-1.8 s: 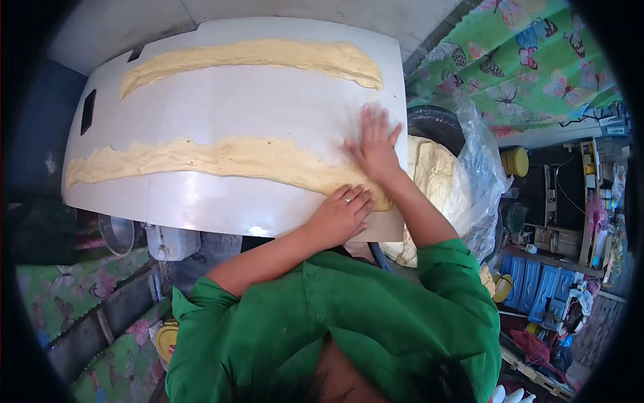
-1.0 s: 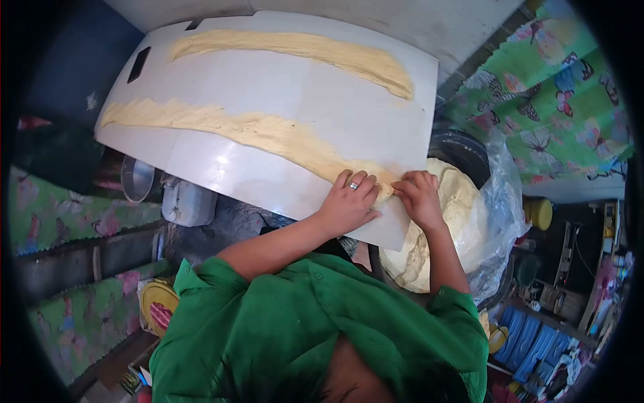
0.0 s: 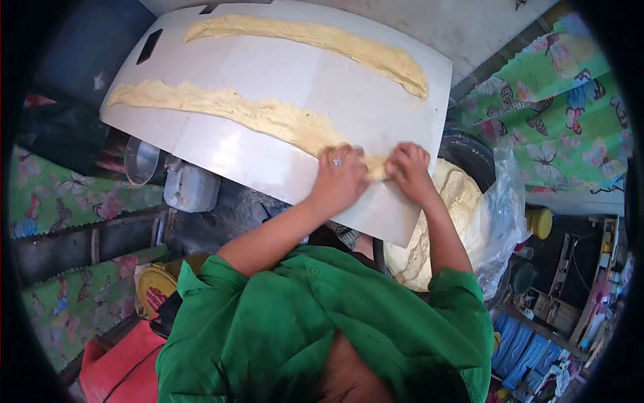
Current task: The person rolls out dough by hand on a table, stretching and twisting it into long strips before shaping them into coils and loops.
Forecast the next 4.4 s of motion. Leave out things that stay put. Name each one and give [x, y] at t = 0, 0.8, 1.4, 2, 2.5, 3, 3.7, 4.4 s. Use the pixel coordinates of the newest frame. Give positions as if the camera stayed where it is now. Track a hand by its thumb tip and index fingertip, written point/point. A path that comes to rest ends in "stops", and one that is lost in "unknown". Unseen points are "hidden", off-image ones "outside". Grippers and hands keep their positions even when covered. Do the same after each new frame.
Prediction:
long yellow dough strip: [257, 114] [256, 114] [242, 108] [235, 107] [232, 102] [232, 106] [204, 102] [204, 100]
left hand: [365, 181]/[365, 167] [338, 168]/[335, 155] [303, 126]/[300, 116] [289, 141]/[290, 130] [263, 119]/[258, 109] [248, 114]/[247, 103] [244, 126]/[246, 109] [207, 97]/[204, 92]
right hand: [389, 167]/[390, 160] [362, 153]/[360, 138] [354, 103]/[357, 81] [336, 133]/[326, 113] [322, 91]/[320, 70] [302, 78]/[299, 67] [270, 108]/[267, 99] [260, 58]/[258, 43]

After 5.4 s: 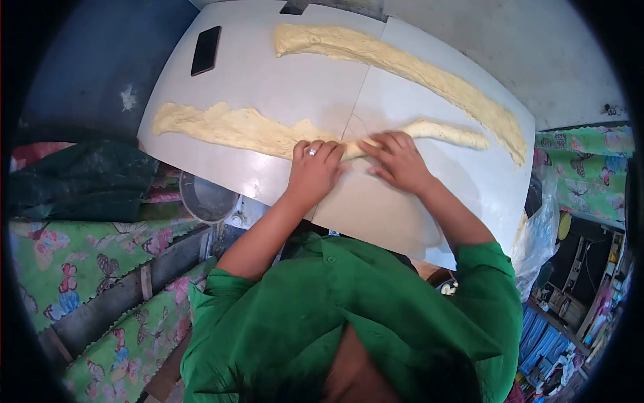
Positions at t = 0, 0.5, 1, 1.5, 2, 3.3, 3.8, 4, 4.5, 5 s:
long yellow dough strip: [317, 143] [310, 144] [301, 138] [289, 133] [279, 115] [256, 107] [256, 94] [267, 98] [251, 94] [248, 90]
left hand: [341, 164]/[341, 148] [315, 168]/[317, 155] [289, 153]/[289, 140] [266, 137]/[262, 131] [251, 127]/[245, 117] [216, 133]/[214, 118] [205, 129]/[197, 118] [213, 135]/[210, 121] [198, 130]/[196, 117] [185, 117]/[179, 114]
right hand: [372, 164]/[361, 143] [361, 158]/[354, 143] [340, 141]/[334, 127] [321, 103]/[326, 93] [302, 76]/[308, 66] [271, 100]/[276, 85] [264, 82]/[268, 63] [229, 136]/[216, 117] [214, 127]/[207, 108] [222, 94]/[220, 79]

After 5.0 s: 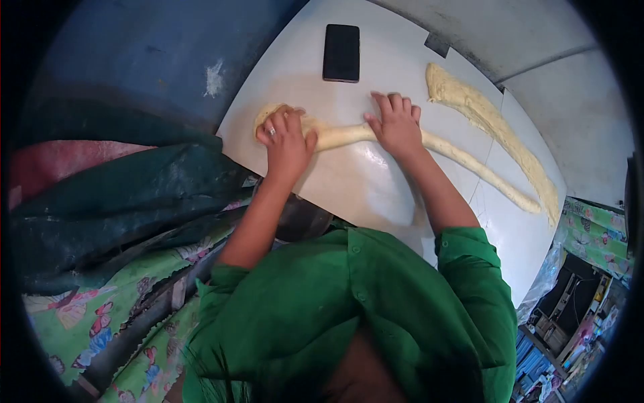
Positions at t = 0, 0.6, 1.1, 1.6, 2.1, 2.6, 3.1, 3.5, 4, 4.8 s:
long yellow dough strip: [415, 137] [410, 142] [398, 130] [387, 128] [390, 132] [396, 133] [410, 139] [391, 135] stops
left hand: [315, 134]/[307, 127] [304, 178]/[303, 163] [293, 148]/[288, 137] [287, 135]/[283, 117] [268, 131]/[263, 122] [273, 145]/[278, 134] [277, 169]/[285, 156] [281, 164]/[283, 147] [282, 171]/[280, 151] [274, 159]/[267, 142]
right hand: [370, 122]/[370, 103] [360, 165]/[350, 144] [337, 148]/[335, 118] [314, 132]/[310, 106] [303, 145]/[293, 128] outside [310, 159]/[309, 129] [268, 126]/[262, 95] [244, 107]/[242, 84] [307, 147]/[299, 124]

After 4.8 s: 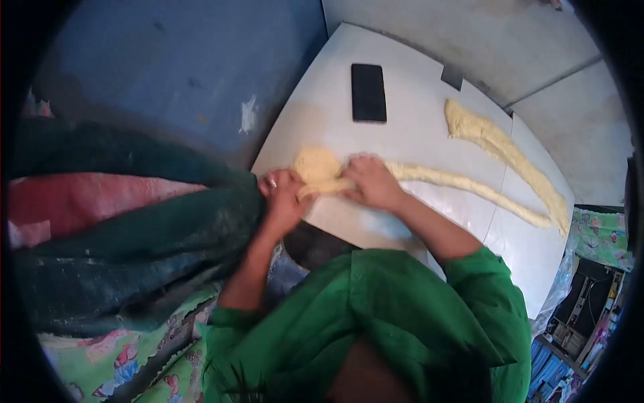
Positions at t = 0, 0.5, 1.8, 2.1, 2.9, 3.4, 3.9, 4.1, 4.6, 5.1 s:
long yellow dough strip: [418, 173] [417, 169] [415, 163] [450, 175] [412, 164] [418, 164] [439, 174] [433, 169] [458, 206] [464, 183]
left hand: [310, 197]/[302, 181] [302, 196]/[298, 182] [313, 189]/[307, 170] [311, 195]/[308, 183] [293, 161]/[287, 154] [291, 178]/[285, 174] [309, 127]/[295, 104] [312, 193]/[305, 161] [347, 234]/[345, 202] [385, 187]/[387, 152]
right hand: [343, 186]/[335, 164] [342, 190]/[330, 167] [319, 164]/[318, 155] [272, 146]/[263, 122] [330, 152]/[328, 137] [340, 183]/[335, 168] [324, 131]/[328, 97] [362, 231]/[355, 195] [433, 259]/[441, 233] [494, 207]/[505, 189]

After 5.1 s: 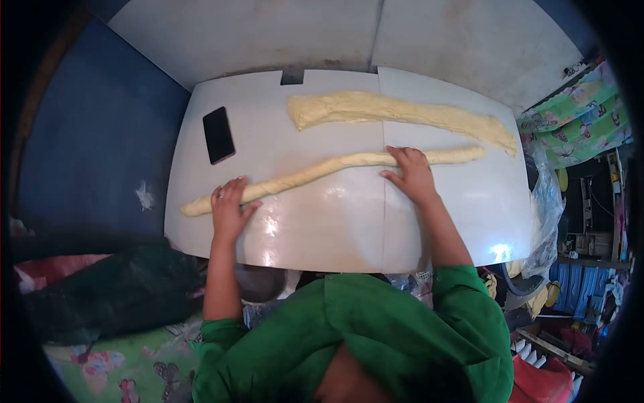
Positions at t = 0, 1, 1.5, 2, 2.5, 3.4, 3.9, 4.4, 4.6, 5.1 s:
long yellow dough strip: [330, 165] [385, 203] [429, 220] [468, 230] [429, 210] [408, 217] [396, 184] [428, 200] [485, 278] [602, 271]
left hand: [256, 206]/[242, 177] [353, 190]/[342, 162] [371, 210]/[360, 181] [414, 211]/[412, 201] [473, 175]/[461, 152] [343, 212]/[318, 195] [289, 229]/[267, 191] [279, 242]/[269, 231] [444, 298]/[436, 289] [592, 275]/[597, 263]
right hand: [384, 171]/[390, 146] [394, 224]/[385, 193] [482, 239]/[491, 216] [536, 236]/[534, 218] [474, 190]/[478, 166] [440, 240]/[433, 211] [451, 201]/[457, 174] [485, 246]/[488, 232] [512, 294]/[512, 278] [594, 274]/[600, 267]

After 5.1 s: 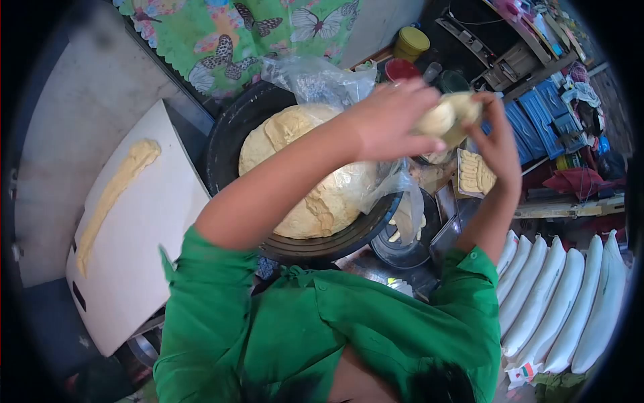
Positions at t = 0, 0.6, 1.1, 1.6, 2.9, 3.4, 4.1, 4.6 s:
long yellow dough strip: [450, 114] [386, 141] hidden hidden hidden hidden hidden hidden
long yellow dough strip: [108, 198] [108, 198] [110, 205] [107, 207] [115, 274] [133, 290] [124, 290] [130, 297]
left hand: [431, 147]/[429, 105] [246, 234]/[246, 215] [125, 281]/[112, 270] [112, 227]/[95, 211] [101, 292]/[97, 288] [123, 316]/[108, 298] [236, 233]/[223, 196] [121, 333]/[124, 337]
right hand: [467, 125]/[473, 100] [309, 204]/[303, 186] [148, 166]/[146, 132] [146, 158]/[144, 147] [133, 244]/[110, 235] [197, 244]/[185, 224] [200, 198]/[196, 175] [149, 301]/[127, 282]

